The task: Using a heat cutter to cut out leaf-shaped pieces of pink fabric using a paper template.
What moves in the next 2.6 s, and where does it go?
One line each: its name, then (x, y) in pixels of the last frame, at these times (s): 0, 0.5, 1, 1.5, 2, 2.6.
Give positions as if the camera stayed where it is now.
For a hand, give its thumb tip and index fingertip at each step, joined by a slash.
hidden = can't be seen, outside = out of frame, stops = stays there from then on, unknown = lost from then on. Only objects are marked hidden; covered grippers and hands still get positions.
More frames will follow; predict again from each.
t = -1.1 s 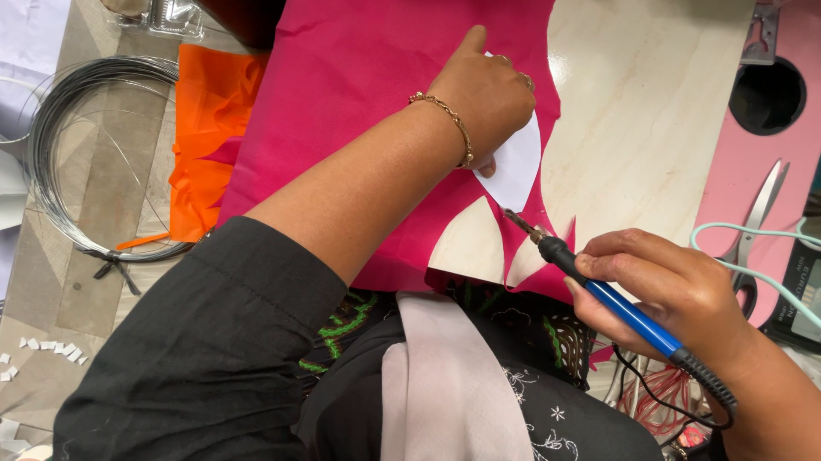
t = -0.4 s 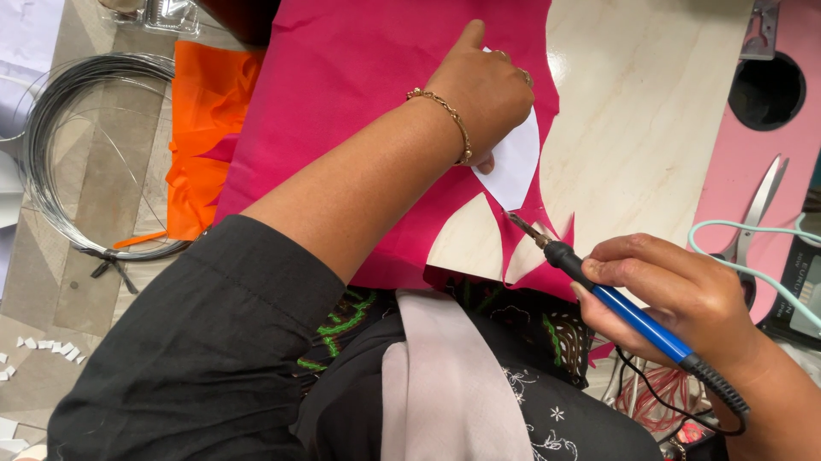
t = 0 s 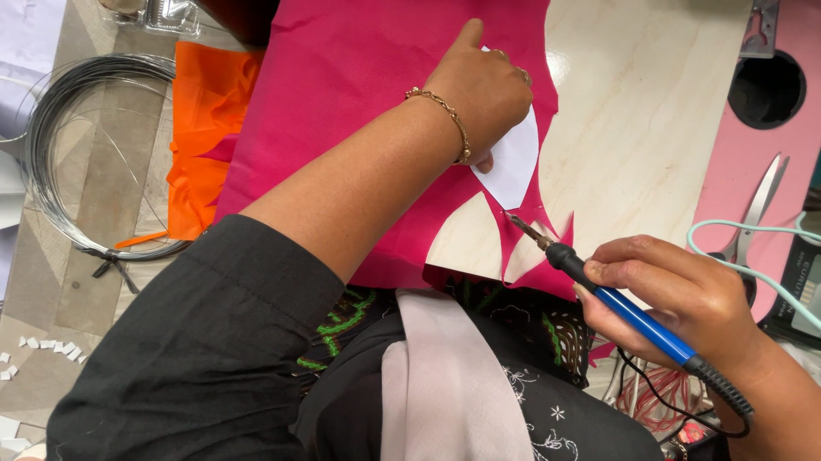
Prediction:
blue and black heat cutter: (617, 301) (633, 307) (688, 157) (601, 40) (579, 26) (552, 35)
left hand: (481, 169)/(488, 121) (480, 164)/(483, 127) (547, 186)/(508, 149) (578, 224)/(517, 125) stops
right hand: (581, 288)/(597, 276) (598, 299)/(616, 280) (649, 140)/(682, 126) (564, 43)/(572, 40) (534, 56)/(550, 46) (507, 63)/(527, 68)

